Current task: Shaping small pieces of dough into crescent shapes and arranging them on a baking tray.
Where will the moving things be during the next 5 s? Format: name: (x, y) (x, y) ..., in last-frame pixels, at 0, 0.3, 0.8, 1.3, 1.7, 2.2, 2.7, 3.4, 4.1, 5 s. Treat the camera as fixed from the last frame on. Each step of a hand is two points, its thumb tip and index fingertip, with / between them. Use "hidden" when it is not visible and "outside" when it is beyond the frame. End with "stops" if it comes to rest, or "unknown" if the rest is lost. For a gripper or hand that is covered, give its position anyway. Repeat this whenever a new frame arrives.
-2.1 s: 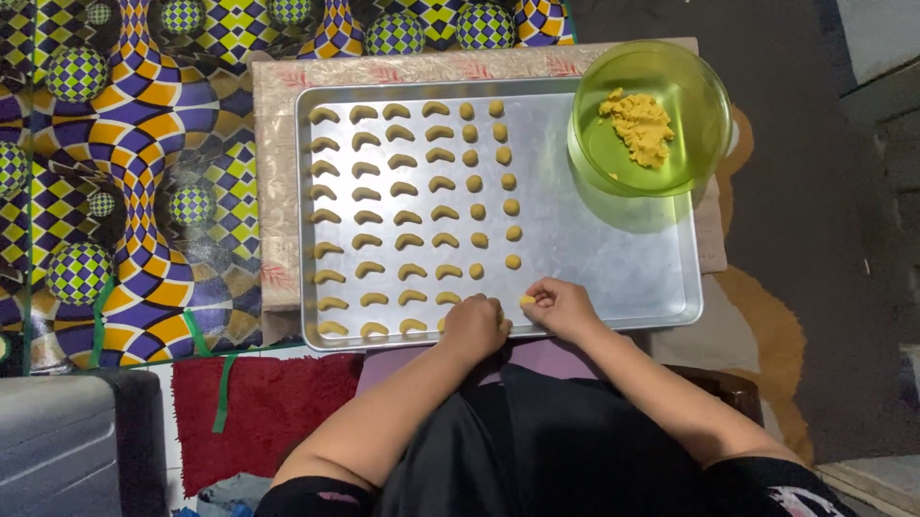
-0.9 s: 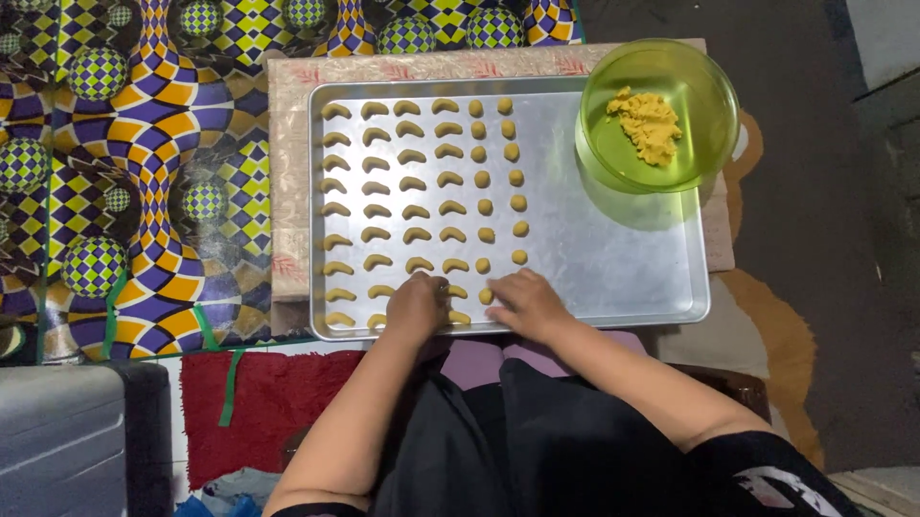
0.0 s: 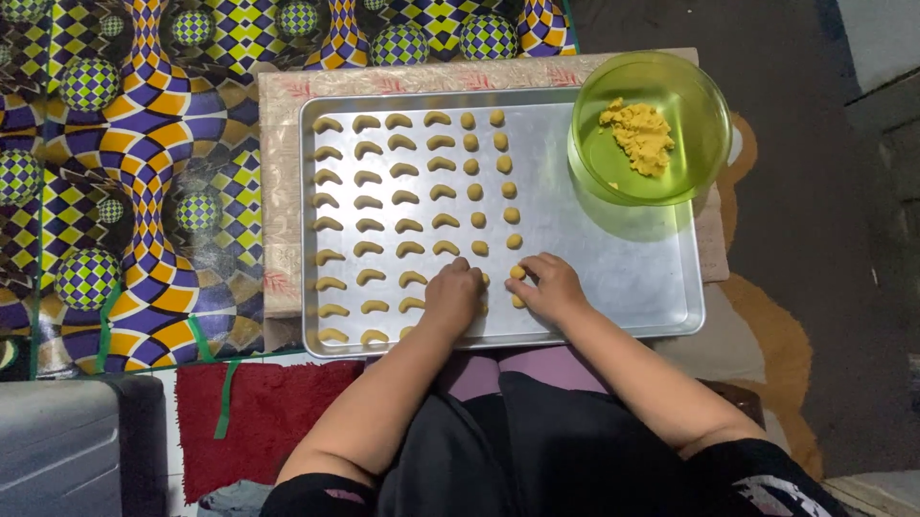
left hand: (477, 289)/(474, 284) (485, 284)/(474, 267) (464, 214)/(463, 195) (477, 209)/(473, 185) (474, 199)/(462, 173) (476, 191)/(473, 167) (473, 182)/(480, 151) (477, 185)/(475, 168) (482, 204)/(478, 196) (475, 236)/(471, 230)
right hand: (509, 282)/(521, 266) (514, 256)/(522, 239) (497, 169)/(496, 151) (471, 143)/(471, 129) (491, 135)/(491, 117) (503, 141)/(513, 127) (507, 149)/(517, 121) (498, 179)/(513, 156) (506, 199)/(517, 189) (506, 226)/(514, 215)

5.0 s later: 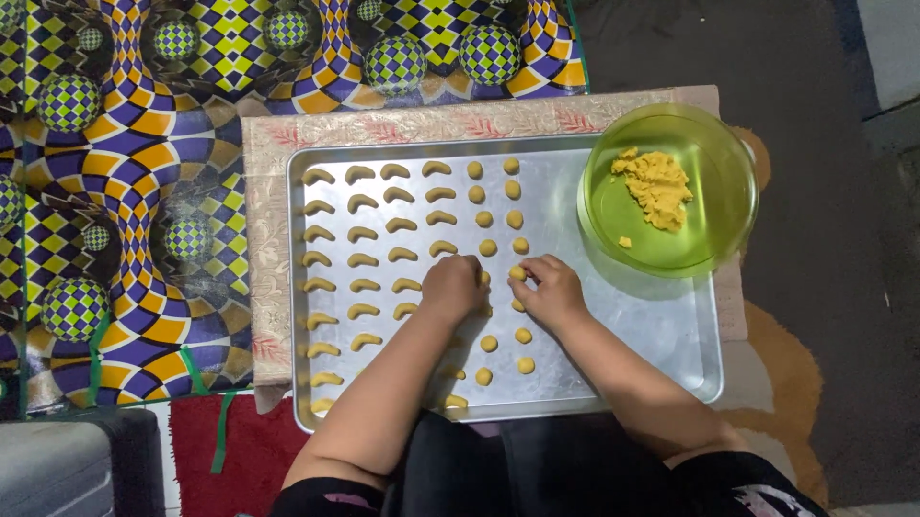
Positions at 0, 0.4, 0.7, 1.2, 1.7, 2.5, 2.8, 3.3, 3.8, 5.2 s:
left hand: (480, 289)/(476, 281) (490, 270)/(494, 242) (478, 275)/(484, 246) (488, 318)/(487, 304) (487, 289)/(489, 277) (499, 337)/(490, 333) (485, 363)/(478, 350) (490, 370)/(486, 360) (489, 346)/(499, 324) (477, 356)/(481, 343)
right hand: (513, 279)/(521, 267) (532, 259)/(531, 252) (539, 266)/(538, 251) (524, 313)/(530, 294) (539, 285)/(531, 278) (523, 347)/(534, 327) (523, 370)/(531, 354) (522, 371)/(527, 355) (526, 338)/(534, 321) (505, 361)/(507, 348)

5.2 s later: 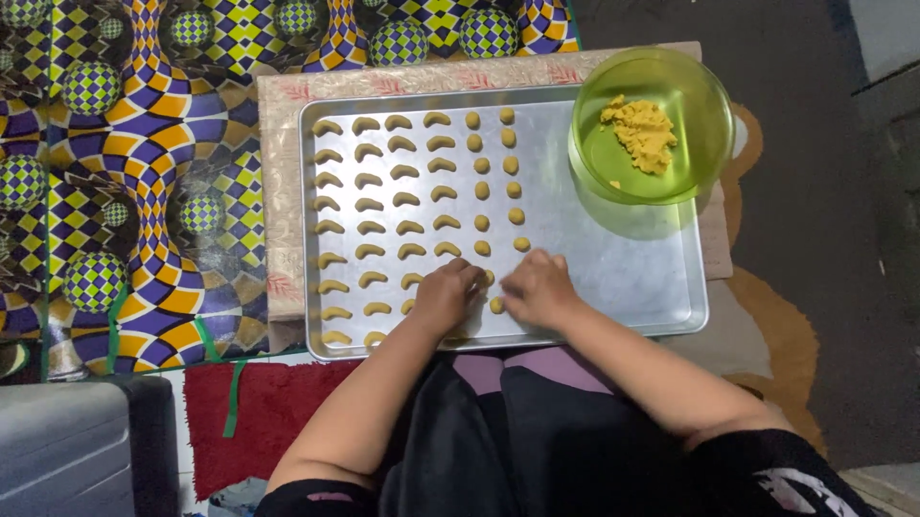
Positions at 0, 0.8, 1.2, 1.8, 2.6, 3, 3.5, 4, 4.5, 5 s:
left hand: (476, 293)/(480, 281) (480, 320)/(483, 304) (479, 298)/(482, 280) (480, 245)/(483, 207) (481, 215)/(483, 173) (482, 218)/(483, 171) (465, 318)/(468, 304) (463, 329)/(467, 307) (485, 315)/(485, 308) (498, 304)/(495, 283)
right hand: (503, 300)/(504, 289) (515, 317)/(522, 302) (516, 279)/(519, 265) (523, 224)/(525, 210) (508, 188)/(513, 169) (519, 195)/(527, 171) (529, 325)/(533, 308) (520, 329)/(527, 294) (521, 314)/(523, 294) (578, 246)/(587, 227)

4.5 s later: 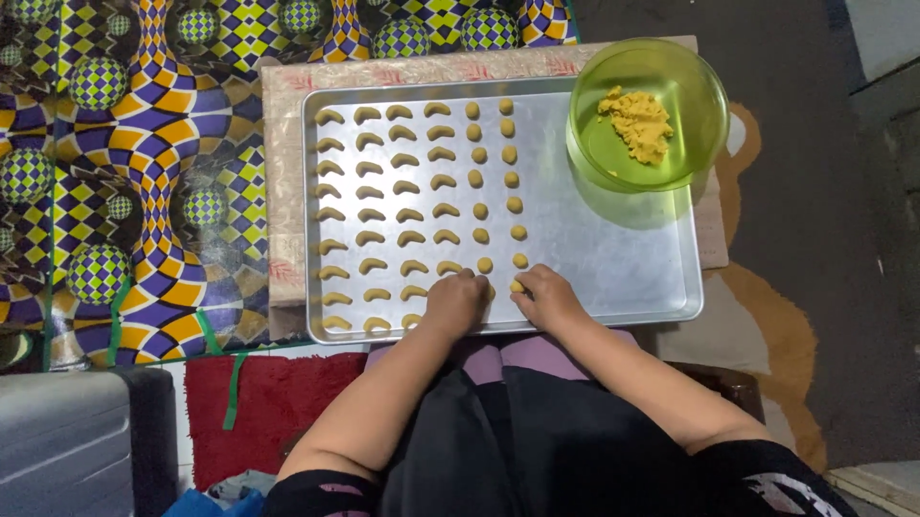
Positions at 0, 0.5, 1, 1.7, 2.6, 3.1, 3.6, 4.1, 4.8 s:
green plastic bowl of dough: (647, 116) (647, 116) (624, 161) (632, 171) stops
small pinch of yellow dough: hidden hidden hidden (573, 166) hidden hidden hidden hidden (507, 287)
left hand: (478, 299)/(479, 291) (490, 284)/(487, 265) (546, 223)/(524, 199) (552, 204)/(516, 176) (455, 219)/(542, 234) (425, 235)/(505, 233) (461, 240)/(507, 200) (428, 246)/(520, 250) (501, 237)/(532, 243)
right hand: (514, 297)/(516, 278) (568, 226)/(577, 207) (585, 228)/(591, 214) (565, 178)/(563, 166) (511, 254)/(519, 192) (461, 381)/(462, 276) (462, 319)/(477, 237) (474, 313)/(482, 233) (520, 281)/(518, 274)

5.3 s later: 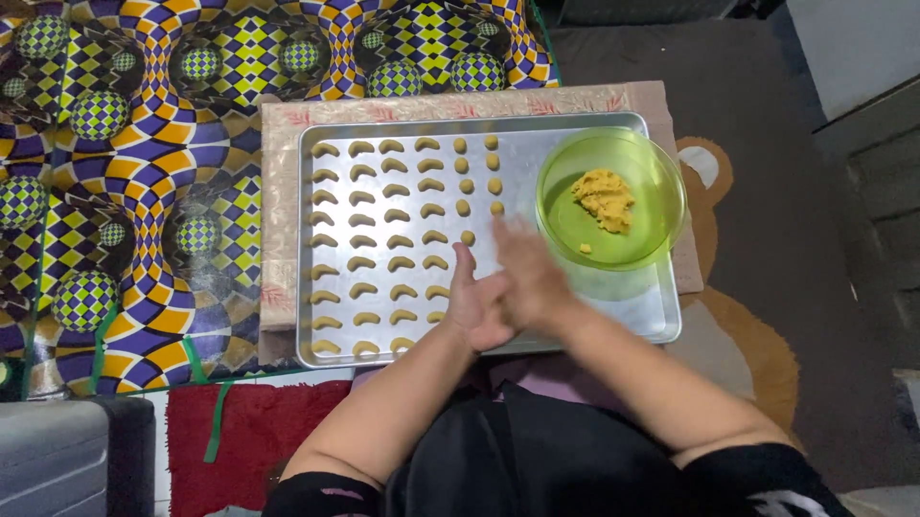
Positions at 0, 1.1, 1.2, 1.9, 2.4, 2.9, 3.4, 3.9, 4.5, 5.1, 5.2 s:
left hand: (455, 252)/(527, 264) (450, 276)/(493, 259) (434, 260)/(519, 272) (441, 267)/(520, 279) (452, 298)/(484, 279) (429, 278)/(520, 290) (460, 269)/(494, 251) (424, 255)/(485, 249) (440, 281)/(515, 288) (422, 279)/(513, 286) (444, 276)/(525, 287)
right hand: (499, 300)/(501, 221) (446, 396)/(459, 290) (470, 323)/(494, 254) (474, 310)/(505, 236) (434, 403)/(450, 294) (487, 326)/(487, 254) (454, 344)/(478, 255) (449, 341)/(448, 271) (449, 339)/(478, 250) (477, 338)/(487, 256) (477, 318)/(498, 231)

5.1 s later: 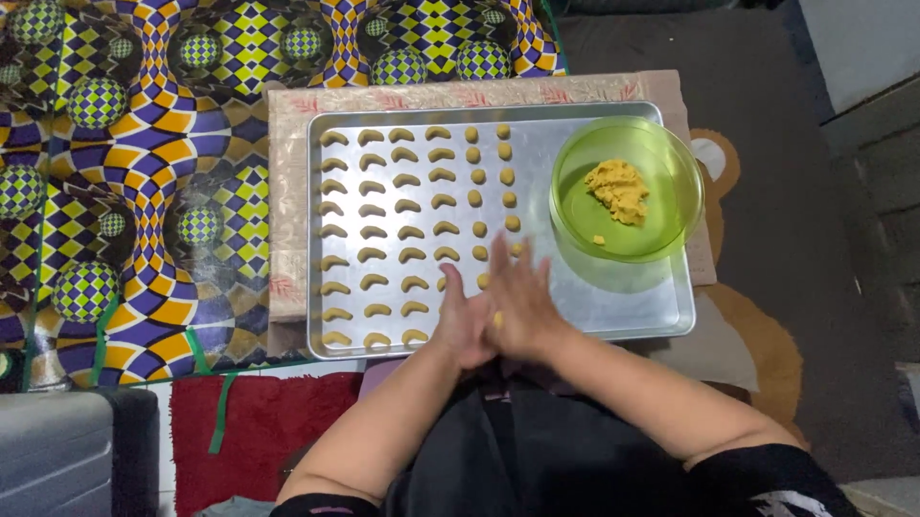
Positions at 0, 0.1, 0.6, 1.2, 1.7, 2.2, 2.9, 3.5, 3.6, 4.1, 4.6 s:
left hand: (434, 268)/(524, 277) (456, 266)/(536, 278) (433, 248)/(515, 252) (439, 286)/(482, 265) (436, 262)/(525, 265) (452, 275)/(505, 264) (437, 277)/(503, 257) (447, 268)/(533, 278) (447, 251)/(516, 256) (429, 258)/(520, 254) (443, 258)/(520, 267)
right hand: (487, 328)/(498, 246) (487, 309)/(511, 220) (460, 350)/(476, 251) (450, 393)/(454, 281) (485, 302)/(511, 228) (470, 330)/(487, 246) (451, 382)/(463, 275) (485, 299)/(512, 227) (460, 344)/(466, 264) (496, 300)/(511, 230) (457, 312)/(476, 250)

